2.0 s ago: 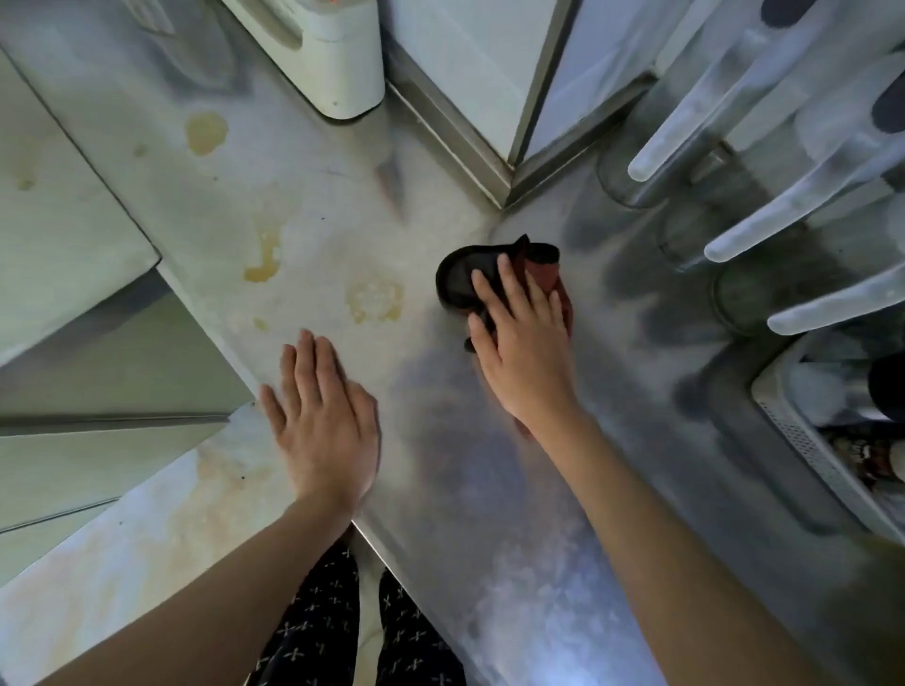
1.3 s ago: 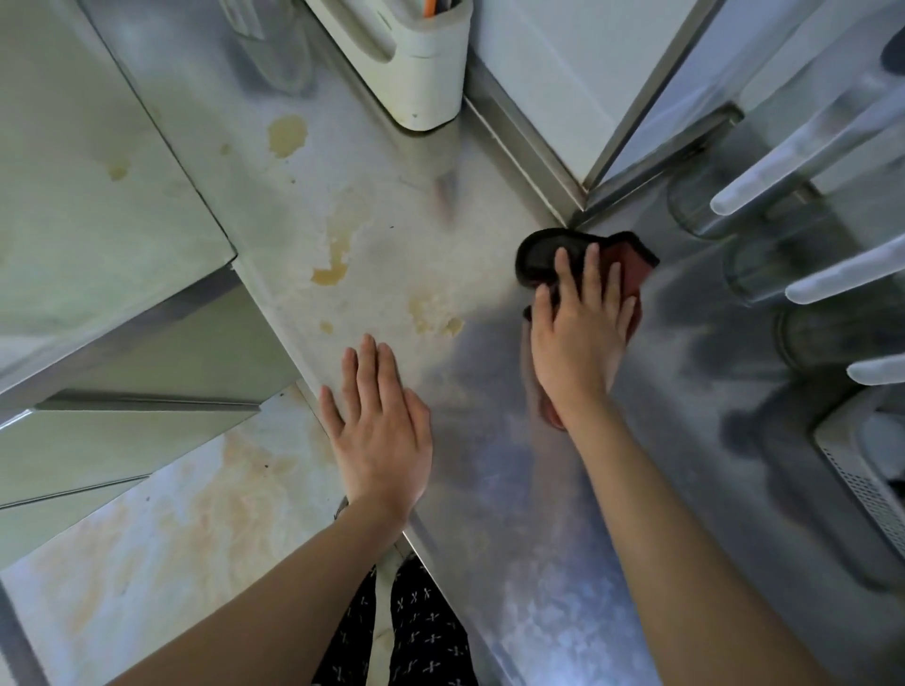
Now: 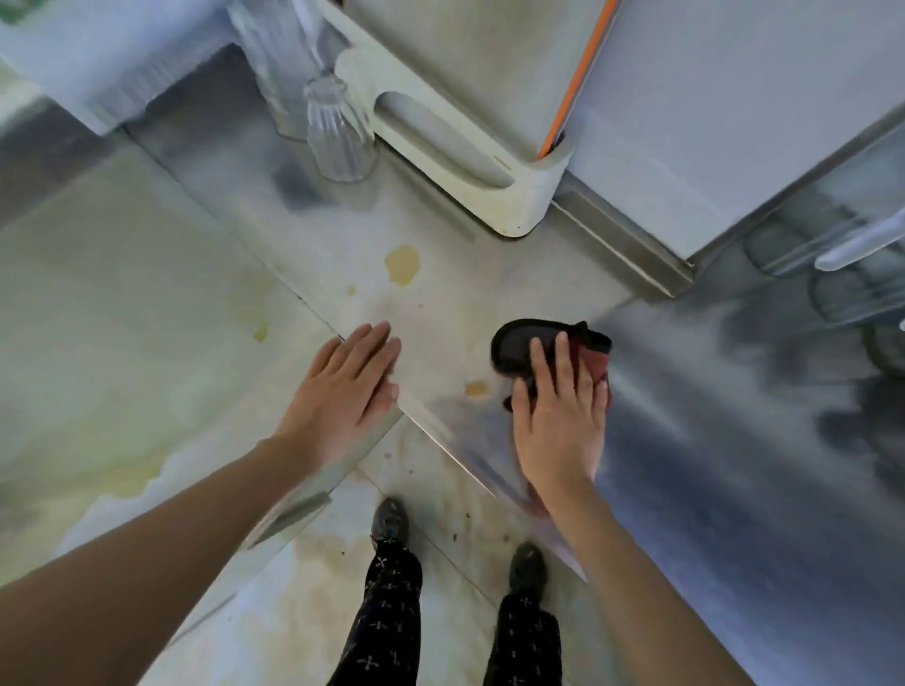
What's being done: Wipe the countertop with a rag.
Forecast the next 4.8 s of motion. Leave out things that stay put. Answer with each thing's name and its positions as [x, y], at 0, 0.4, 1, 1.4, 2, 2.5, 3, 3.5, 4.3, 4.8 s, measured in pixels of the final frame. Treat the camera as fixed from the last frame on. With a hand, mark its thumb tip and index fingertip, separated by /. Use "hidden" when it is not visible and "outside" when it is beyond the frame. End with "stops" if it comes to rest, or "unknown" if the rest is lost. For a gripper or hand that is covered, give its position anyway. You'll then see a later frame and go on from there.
red and black rag: [559, 385] [501, 346] [578, 296] [581, 291] [446, 310] [397, 284] [395, 249] [338, 260] [314, 322] [270, 425]
left hand: [391, 383]/[387, 344] [394, 382]/[391, 348] [393, 386]/[390, 347] [393, 379]/[391, 343] [392, 383]/[390, 346] [332, 432]/[315, 393] [317, 398]/[242, 366] [323, 401]/[247, 369] [264, 501]/[204, 500] [254, 505]/[189, 503]
right hand: [520, 380]/[537, 345] [465, 348]/[480, 314] [547, 284]/[565, 255] [552, 279]/[567, 248] [408, 328]/[410, 291] [367, 302]/[358, 273] [360, 259]/[361, 226] [298, 278]/[290, 248] [279, 360]/[268, 323] [253, 474]/[226, 444]

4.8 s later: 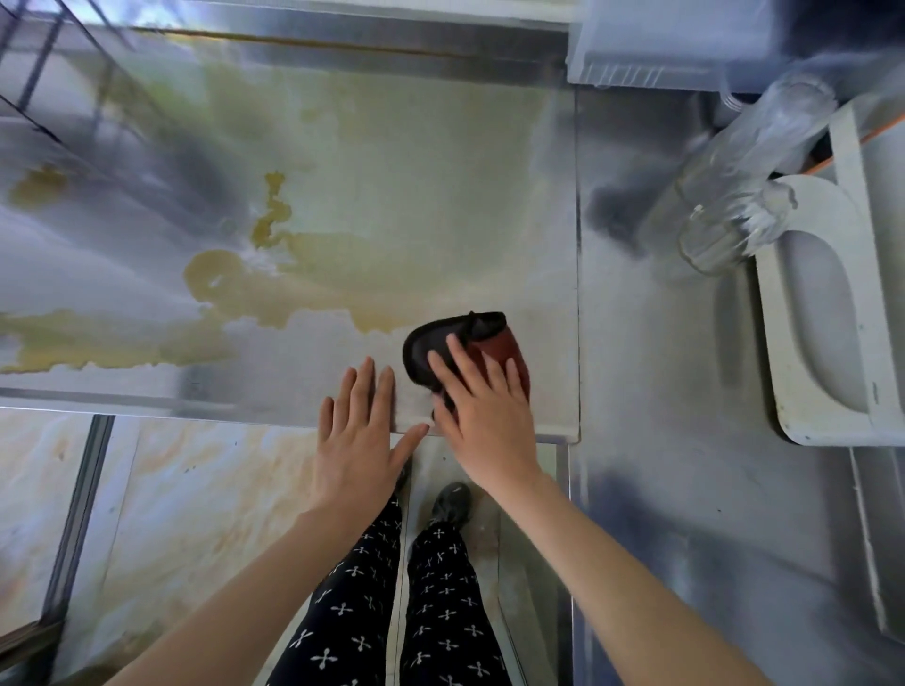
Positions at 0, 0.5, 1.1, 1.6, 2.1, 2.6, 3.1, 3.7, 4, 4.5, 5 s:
red and black rag: [474, 375] [598, 314] [605, 244] [603, 198] [580, 204] [549, 199] [556, 276] [511, 316] [411, 337] [372, 333] [413, 323]
left hand: [423, 421]/[380, 368] [502, 375]/[496, 340] [510, 360]/[517, 325] [510, 361]/[517, 324] [509, 359]/[515, 323] [512, 357]/[517, 324] [503, 357]/[503, 326] [361, 398]/[332, 351] [346, 399]/[325, 341] [225, 364]/[148, 267] [222, 360]/[151, 269]
right hand: [435, 396]/[434, 355] [567, 302]/[575, 271] [595, 209]/[583, 201] [566, 190]/[568, 163] [538, 200]/[539, 172] [512, 208]/[504, 182] [525, 287]/[515, 252] [472, 305]/[487, 276] [374, 340]/[378, 300] [331, 329]/[349, 290] [377, 307]/[406, 277]

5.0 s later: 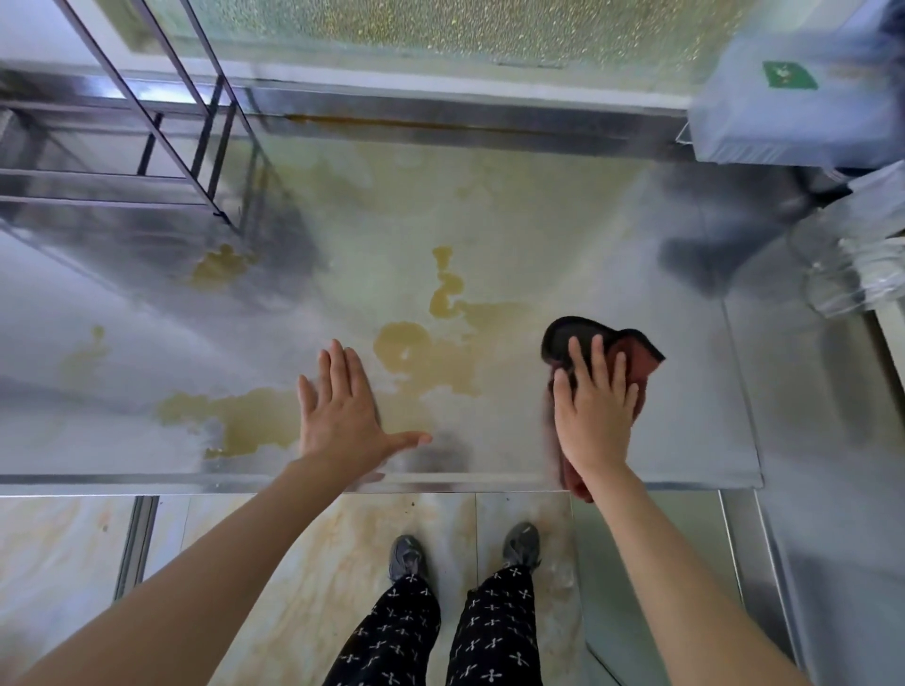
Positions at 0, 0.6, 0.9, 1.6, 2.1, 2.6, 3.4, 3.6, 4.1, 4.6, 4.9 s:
red and black rag: [597, 383] [570, 377] [561, 372] [520, 312] [503, 302] [521, 259] [627, 214] [549, 218] [563, 192] [581, 173] [474, 175]
left hand: [437, 432]/[346, 345] [436, 433]/[347, 344] [436, 429]/[346, 342] [383, 264]/[373, 231] [382, 264]/[373, 231] [383, 263]/[372, 235] [417, 255]/[422, 235] [417, 257]/[422, 235] stops
right hand: [563, 370]/[578, 339] [527, 364]/[542, 333] [531, 367]/[529, 331] [482, 310]/[489, 282] [472, 311]/[469, 281] [489, 264]/[488, 238] [596, 205]/[603, 188] [515, 225]/[512, 201] [535, 197]/[528, 173] [549, 163]/[551, 144] [444, 184]/[430, 164]

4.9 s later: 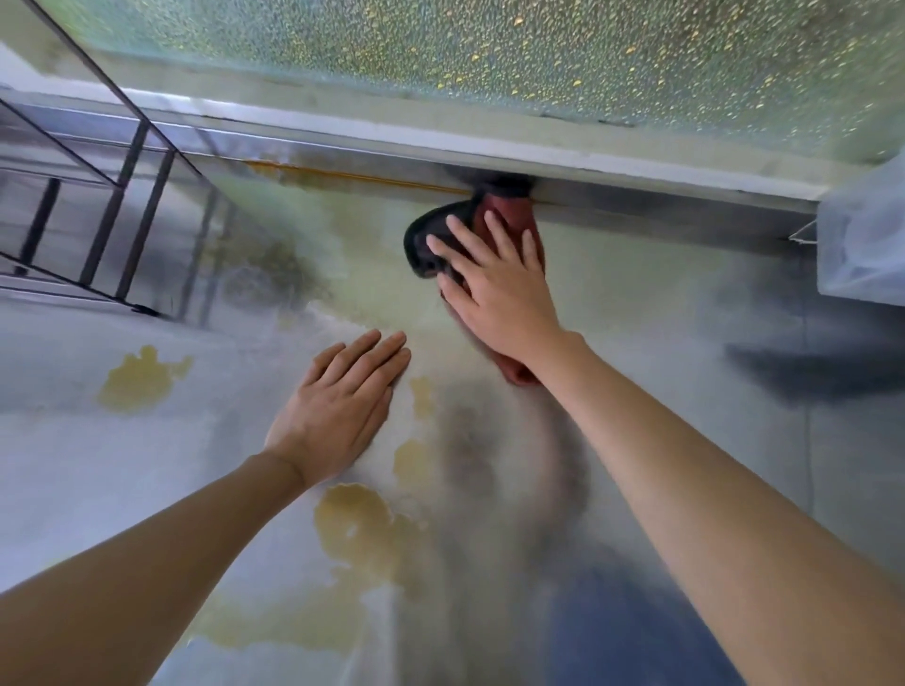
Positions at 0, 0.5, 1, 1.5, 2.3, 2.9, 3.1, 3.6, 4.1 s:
red and black rag: [485, 267] [452, 290] [462, 353] [511, 388] [443, 508] [408, 574] [348, 597] [361, 600] [311, 568]
left hand: [385, 390]/[401, 348] [384, 386]/[395, 358] [307, 413]/[328, 374] [306, 411]/[328, 371] [303, 410]/[318, 379] outside/[218, 506] [216, 671]/[202, 519] [129, 594]/[142, 531] outside/[32, 530]
right hand: [442, 281]/[429, 244] [410, 302]/[400, 266] [424, 362]/[421, 319] [466, 374]/[479, 330] [403, 506]/[413, 449] [353, 549]/[391, 488] [304, 595]/[324, 532] [316, 585]/[346, 523] [264, 552]/[300, 495]

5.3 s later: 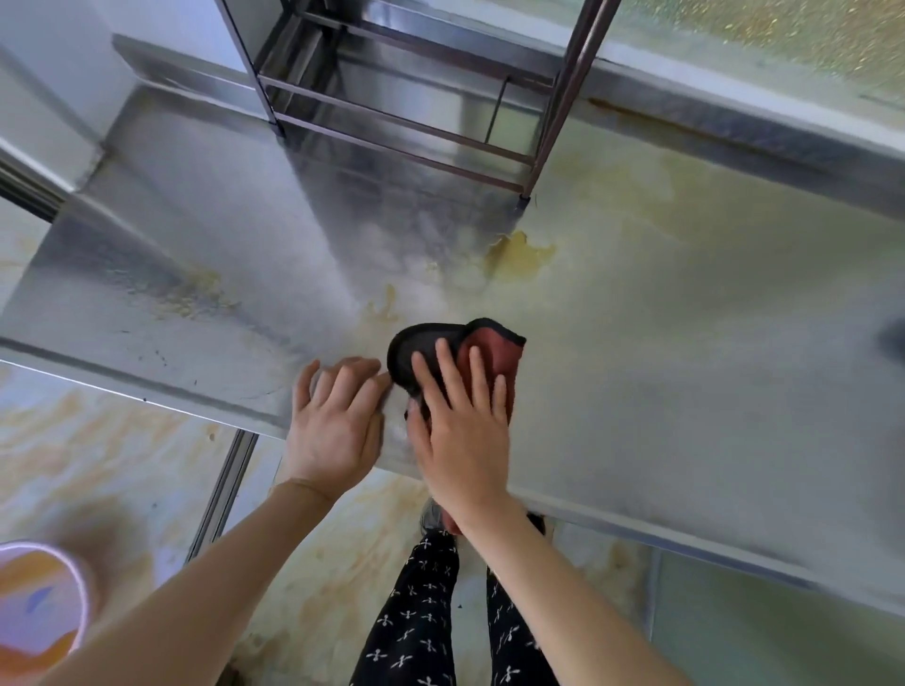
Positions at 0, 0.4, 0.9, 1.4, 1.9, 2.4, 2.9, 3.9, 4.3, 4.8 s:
red and black rag: [460, 395] [475, 385] [621, 331] [613, 273] [498, 287] [584, 295] [756, 299] [697, 177] [636, 160] [606, 148]
left hand: [370, 400]/[381, 374] [374, 401]/[381, 377] [472, 399]/[467, 352] [471, 399]/[468, 350] [472, 400]/[468, 351] [476, 397]/[467, 355] [596, 336]/[587, 290] [611, 314]/[594, 278] stops
right hand: [415, 402]/[417, 360] [431, 397]/[427, 355] [585, 326]/[586, 291] [571, 258]/[584, 227] [460, 303]/[445, 271] [556, 302]/[545, 268] [712, 277]/[724, 252] [666, 170]/[663, 142] [610, 155]/[598, 130] [583, 151]/[564, 122]

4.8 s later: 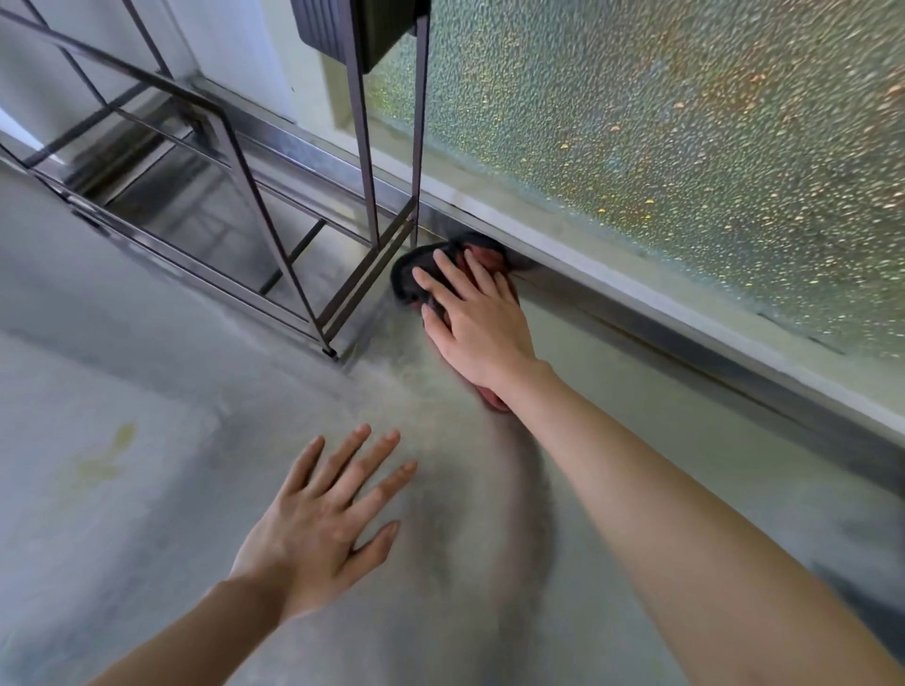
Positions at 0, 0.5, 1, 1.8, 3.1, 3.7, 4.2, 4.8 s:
red and black rag: [461, 304] [591, 371] [709, 437] [688, 537] [668, 405] [558, 352] [476, 291] [467, 302]
left hand: [394, 517]/[405, 458] [433, 504]/[440, 458] [534, 466]/[535, 413] [656, 493]/[648, 487] [503, 453]/[512, 400] [386, 449]/[397, 400] [388, 452]/[401, 401] [381, 452]/[392, 408]
right hand: [427, 304]/[421, 266] [557, 354]/[568, 320] [675, 412]/[686, 382] [712, 489]/[677, 461] [630, 386]/[648, 365] [514, 346]/[541, 311] [443, 294]/[470, 269] [429, 293]/[443, 256]

